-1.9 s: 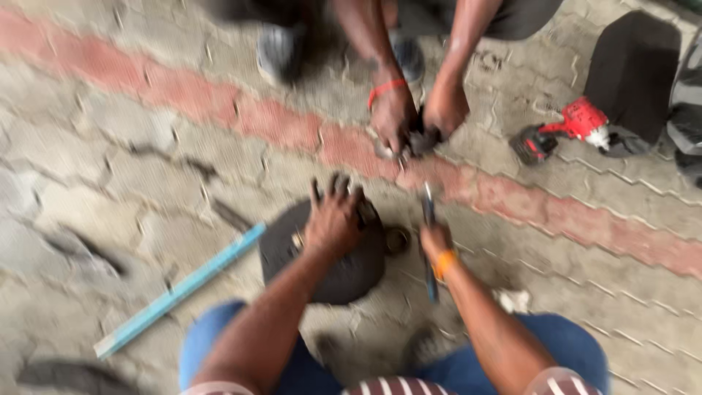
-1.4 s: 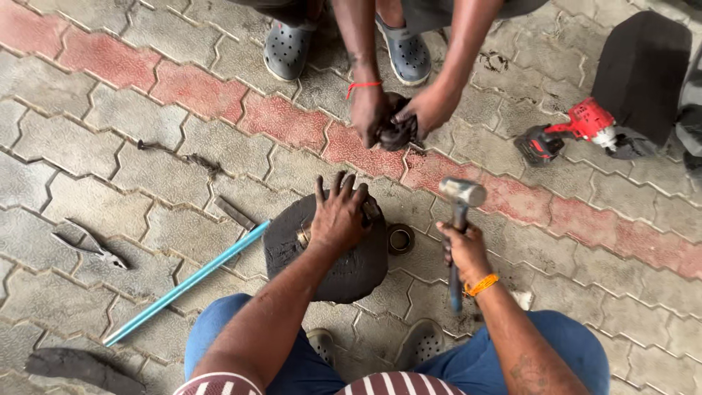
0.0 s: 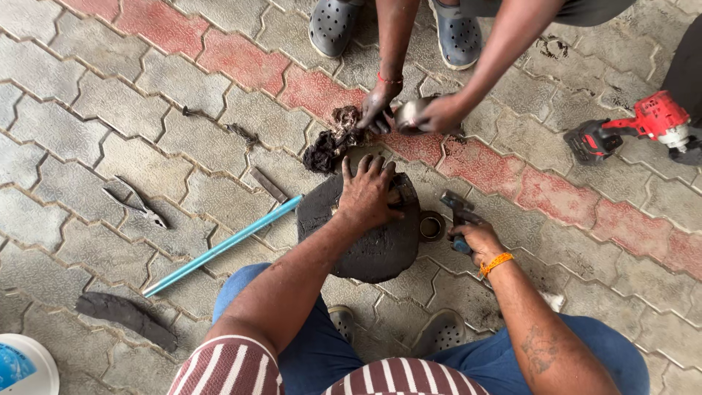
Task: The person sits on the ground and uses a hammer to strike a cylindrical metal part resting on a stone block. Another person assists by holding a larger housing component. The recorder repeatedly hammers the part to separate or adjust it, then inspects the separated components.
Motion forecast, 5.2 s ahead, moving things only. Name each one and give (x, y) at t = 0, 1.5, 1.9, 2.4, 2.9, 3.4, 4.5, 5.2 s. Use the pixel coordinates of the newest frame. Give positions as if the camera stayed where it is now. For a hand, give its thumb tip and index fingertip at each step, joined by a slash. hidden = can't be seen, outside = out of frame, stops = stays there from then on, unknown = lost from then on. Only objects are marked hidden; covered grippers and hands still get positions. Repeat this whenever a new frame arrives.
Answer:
short-handled sledge hammer: (460, 219) (454, 223) (467, 222) (467, 204) (468, 191) (472, 185) (448, 147) (439, 161)
left hand: (402, 220)/(391, 161) (404, 222)/(396, 156) (408, 219)/(396, 157) (427, 224)/(400, 150) (417, 222)/(400, 153) (419, 221)/(402, 155) (417, 221)/(399, 156) (413, 221)/(395, 154)
right hand: (446, 227)/(448, 209) (442, 218)/(438, 218) (450, 215)/(451, 222) (456, 233)/(474, 211) (455, 205)/(469, 223) (455, 206)/(467, 221) (442, 170)/(439, 178) (442, 168)/(438, 180)

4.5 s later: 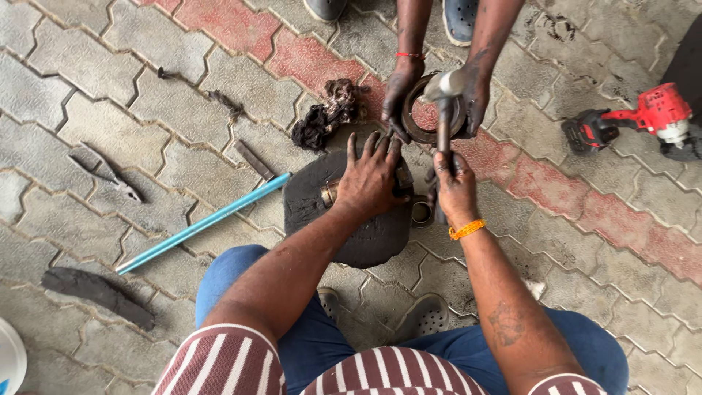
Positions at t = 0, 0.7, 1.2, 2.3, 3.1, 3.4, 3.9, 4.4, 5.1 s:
short-handled sledge hammer: (444, 129) (434, 143) (427, 145) (420, 139) (437, 131) (414, 167) (457, 133) (450, 112) (486, 97)
right hand: (437, 154)/(433, 161) (437, 152)/(431, 164) (423, 154)/(427, 178) (414, 147)/(416, 164) (438, 143)/(434, 156) (411, 146)/(416, 147) (448, 152)/(439, 158) (453, 140)/(441, 147) (477, 135)/(454, 136)

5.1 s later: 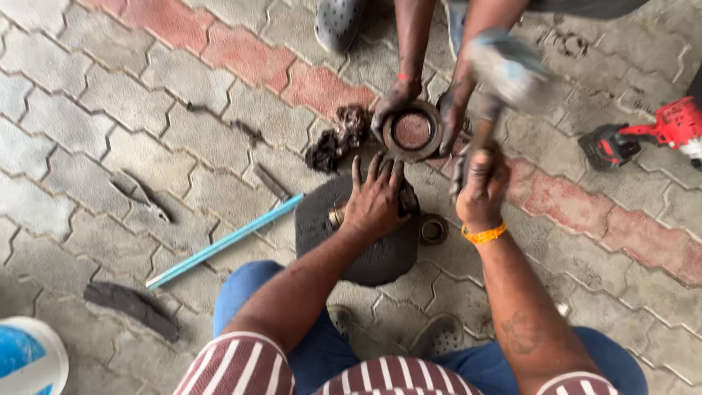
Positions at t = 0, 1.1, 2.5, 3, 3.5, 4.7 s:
short-handled sledge hammer: (488, 121) (452, 145) (476, 178) (518, 226) (495, 225) (499, 233)
flat steel chisel: (271, 182) (271, 182) (271, 182) (283, 155) (298, 124) (424, 132)
left hand: (409, 219)/(398, 159) (409, 211)/(398, 160) (391, 171)/(385, 145) (283, 203)/(294, 194) (309, 121)/(301, 118) (432, 137)/(427, 117)
right hand: (480, 157)/(460, 157) (457, 156)/(445, 177) (484, 191)/(471, 215) (516, 245)/(502, 263) (491, 237)/(480, 256) (490, 252)/(484, 269)

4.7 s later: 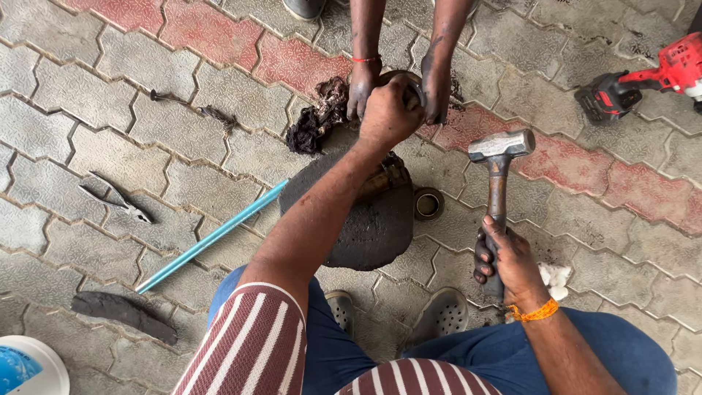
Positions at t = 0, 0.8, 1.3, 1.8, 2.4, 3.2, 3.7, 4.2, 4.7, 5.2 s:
short-handled sledge hammer: (497, 200) (496, 192) (479, 165) (537, 147) (487, 193) (678, 176) (482, 193) (477, 193) (692, 190) (481, 204)
flat steel chisel: (410, 99) (422, 106) (431, 107) (429, 105) (419, 91) (426, 74) (418, 67) (425, 86) (433, 92) (427, 89)
left hand: (420, 105)/(413, 83) (434, 115)/(430, 95) (446, 117)/(441, 76) (440, 120)/(437, 90) (432, 97)/(435, 72) (439, 79)/(438, 58) (435, 83)/(429, 60) (440, 103)/(433, 71) (444, 111)/(443, 71) (449, 71)/(449, 44)
right hand: (489, 221)/(484, 238) (491, 222)/(480, 238) (469, 181)/(470, 184) (506, 175)/(490, 162) (488, 200)/(478, 217) (630, 207)/(590, 174) (478, 200)/(475, 219) (479, 204)/(470, 221) outside/(632, 172) (484, 202)/(473, 230)

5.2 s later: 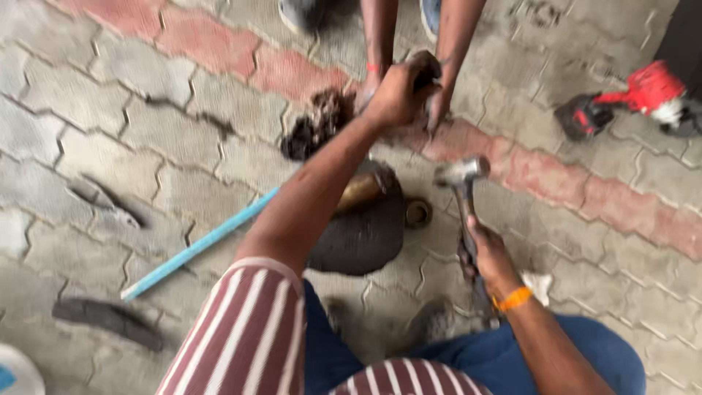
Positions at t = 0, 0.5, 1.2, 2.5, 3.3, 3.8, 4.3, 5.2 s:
short-handled sledge hammer: (467, 214) (449, 196) (447, 207) (450, 214) stops
flat steel chisel: (389, 106) (350, 105) stops
left hand: (439, 87)/(439, 61) (389, 180)/(378, 136) (363, 167)/(330, 143) (355, 171)/(331, 148) (362, 164)/(336, 142) (365, 161)/(338, 138) (377, 162)/(352, 131) (395, 171)/(376, 136)
right hand: (471, 212)/(460, 238) (434, 209)/(437, 207) (421, 232)/(433, 205) (451, 173)/(456, 158) (445, 190)/(449, 177) (447, 191)/(448, 181) (494, 130)/(497, 113) (486, 24)/(503, 30)

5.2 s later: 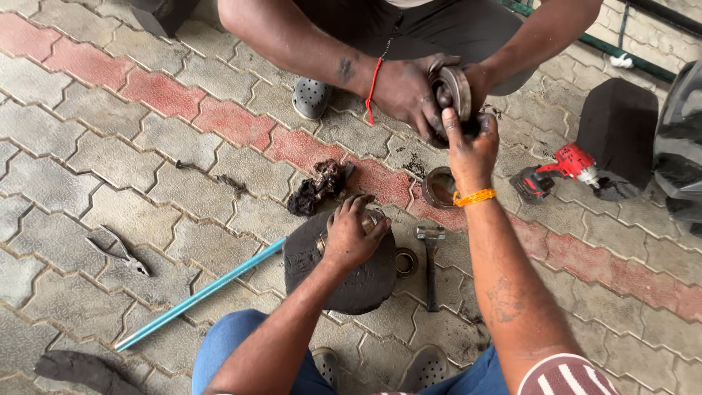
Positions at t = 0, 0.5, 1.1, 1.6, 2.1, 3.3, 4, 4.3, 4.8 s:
large steel bearing ring: (453, 95) (487, 162) (407, 255) (424, 263) (421, 269) (430, 268) (440, 267) (440, 273) (417, 270)
left hand: (387, 222)/(370, 194) (397, 222)/(390, 200) (407, 270)/(415, 265) (419, 267)/(429, 266) (419, 259)/(432, 256) (434, 261)/(444, 259) (440, 255)/(452, 256) (442, 272)/(452, 265) (406, 254)/(421, 249)
right hand: (449, 111)/(462, 116) (498, 178)/(510, 173) (412, 270)/(430, 252) (435, 277)/(421, 235) (433, 290)/(422, 236) (463, 256)/(421, 256) (439, 277)/(429, 237) (472, 253)/(429, 254) (444, 258)/(438, 229)

